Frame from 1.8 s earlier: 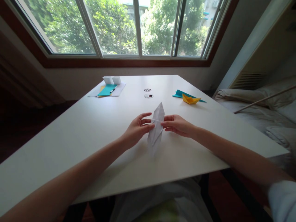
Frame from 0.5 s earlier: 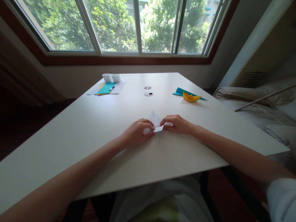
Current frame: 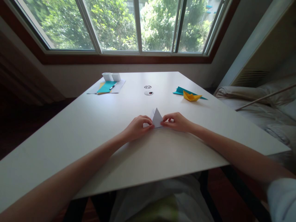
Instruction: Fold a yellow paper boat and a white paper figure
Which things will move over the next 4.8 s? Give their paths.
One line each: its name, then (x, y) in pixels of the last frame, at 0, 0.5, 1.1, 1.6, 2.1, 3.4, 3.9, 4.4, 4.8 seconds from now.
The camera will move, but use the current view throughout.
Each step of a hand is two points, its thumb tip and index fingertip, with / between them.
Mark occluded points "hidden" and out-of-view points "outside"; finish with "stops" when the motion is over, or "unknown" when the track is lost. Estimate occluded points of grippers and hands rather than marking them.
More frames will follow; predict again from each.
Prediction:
white origami paper crane: (157, 120) (156, 120) (155, 119) (155, 119) (156, 119) (156, 115) (151, 110) (155, 106) (152, 109)
left hand: (154, 126)/(154, 129) (154, 127)/(153, 129) (155, 127)/(151, 128) (153, 127)/(153, 123) (153, 132)/(159, 130) (153, 125)/(154, 120) (154, 118)/(152, 116) (154, 119)/(148, 118) (156, 119)/(154, 116)
right hand: (162, 124)/(163, 125) (161, 125)/(163, 127) (160, 125)/(164, 127) (160, 124)/(159, 123) (160, 125)/(159, 125) (159, 126)/(161, 120) (160, 119)/(162, 111) (162, 115)/(163, 106) (159, 122)/(155, 115)

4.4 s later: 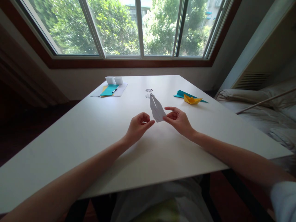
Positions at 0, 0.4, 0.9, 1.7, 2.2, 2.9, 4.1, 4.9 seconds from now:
white origami paper crane: (156, 110) (154, 112) (155, 113) (159, 114) (154, 113) (156, 115) (156, 116) (159, 120)
left hand: (156, 122)/(150, 121) (158, 122)/(156, 119) (156, 122)/(156, 120) (158, 125)/(158, 124) (154, 120)/(153, 118) (156, 122)/(156, 121) (157, 123)/(155, 123) (158, 124)/(154, 125)
right hand: (163, 118)/(164, 109) (160, 125)/(156, 118) (160, 125)/(157, 119) (161, 122)/(159, 121) (162, 120)/(162, 116) (159, 128)/(159, 120) (159, 128)/(158, 120) (161, 124)/(160, 123)

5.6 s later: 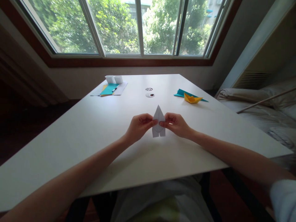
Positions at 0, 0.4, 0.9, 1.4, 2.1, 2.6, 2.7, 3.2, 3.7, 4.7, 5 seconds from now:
white origami paper crane: (159, 123) (159, 118) (157, 124) (158, 126) (158, 128) (158, 127) (158, 128) (158, 131) stops
left hand: (159, 122)/(155, 123) (158, 126)/(156, 122) (156, 128)/(153, 123) (155, 129)/(153, 122) (155, 129)/(154, 130) (154, 129)/(154, 130) (153, 129)/(154, 130) (153, 132)/(157, 134) (160, 134)/(157, 133) (158, 135)/(152, 138) (158, 135)/(150, 138)
right hand: (160, 124)/(164, 124) (162, 120)/(162, 113) (161, 124)/(160, 120) (161, 127)/(161, 122) (161, 128)/(162, 128) (163, 129)/(165, 129) (163, 128)/(165, 129) (164, 131)/(163, 133) (164, 133)/(164, 133) stops

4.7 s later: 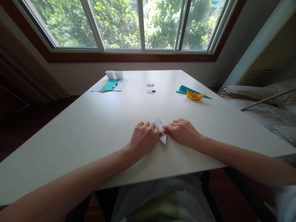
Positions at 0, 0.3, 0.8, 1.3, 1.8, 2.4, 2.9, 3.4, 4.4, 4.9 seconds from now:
white origami paper crane: (160, 130) (160, 129) (160, 128) (161, 119) (163, 126) (162, 127) (162, 122) (161, 123) stops
left hand: (161, 132)/(154, 135) (160, 132)/(153, 135) (159, 127)/(155, 123) (161, 122)/(157, 111) (157, 121)/(159, 121) (155, 132)/(161, 128) (158, 122)/(157, 125) (158, 122)/(155, 125) (151, 128)/(162, 125) (154, 128)/(161, 125)
right hand: (165, 131)/(166, 131) (166, 130)/(167, 132) (164, 129)/(165, 125) (163, 124)/(167, 116) (168, 122)/(166, 121) (169, 131)/(164, 128) (166, 121)/(167, 124) (164, 122)/(167, 120) (165, 124)/(162, 122) (167, 127)/(161, 127)

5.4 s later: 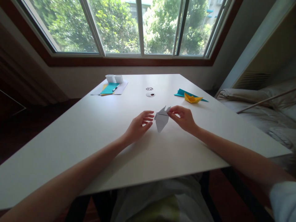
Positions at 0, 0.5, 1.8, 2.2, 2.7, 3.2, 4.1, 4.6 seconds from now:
white origami paper crane: (161, 118) (158, 129) (160, 125) (159, 125) (160, 127) (161, 126) (156, 127) (158, 120)
left hand: (154, 123)/(154, 113) (157, 127)/(159, 122) (155, 125)/(157, 122) (157, 124)/(157, 123) (158, 124)/(155, 124) (155, 123)/(153, 123) (158, 123)/(157, 122) (159, 121)/(157, 124)
right hand: (168, 114)/(167, 112) (164, 124)/(161, 122) (163, 123)/(161, 120) (163, 124)/(162, 123) (165, 123)/(164, 122) stops

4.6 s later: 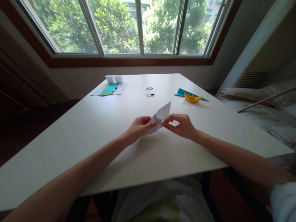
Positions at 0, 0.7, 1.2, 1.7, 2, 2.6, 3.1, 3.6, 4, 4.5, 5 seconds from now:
white origami paper crane: (157, 120) (161, 121) (161, 122) (161, 122) (162, 126) (158, 123) (159, 129) stops
left hand: (158, 121)/(156, 125) (159, 126)/(158, 127) (158, 124)/(159, 127) (159, 124)/(159, 127) (158, 121)/(156, 118) (155, 117)/(152, 119) (157, 120)/(156, 117) (156, 119)/(154, 120) (153, 119)/(152, 119) stops
right hand: (165, 123)/(165, 123) (168, 110)/(166, 113) (168, 109)/(169, 113) (168, 109)/(169, 113) (167, 112)/(169, 115) (168, 111)/(167, 115) (163, 122)/(162, 123) (162, 123)/(162, 124) (160, 127)/(160, 123) (161, 128)/(160, 125) (162, 126)/(160, 124)

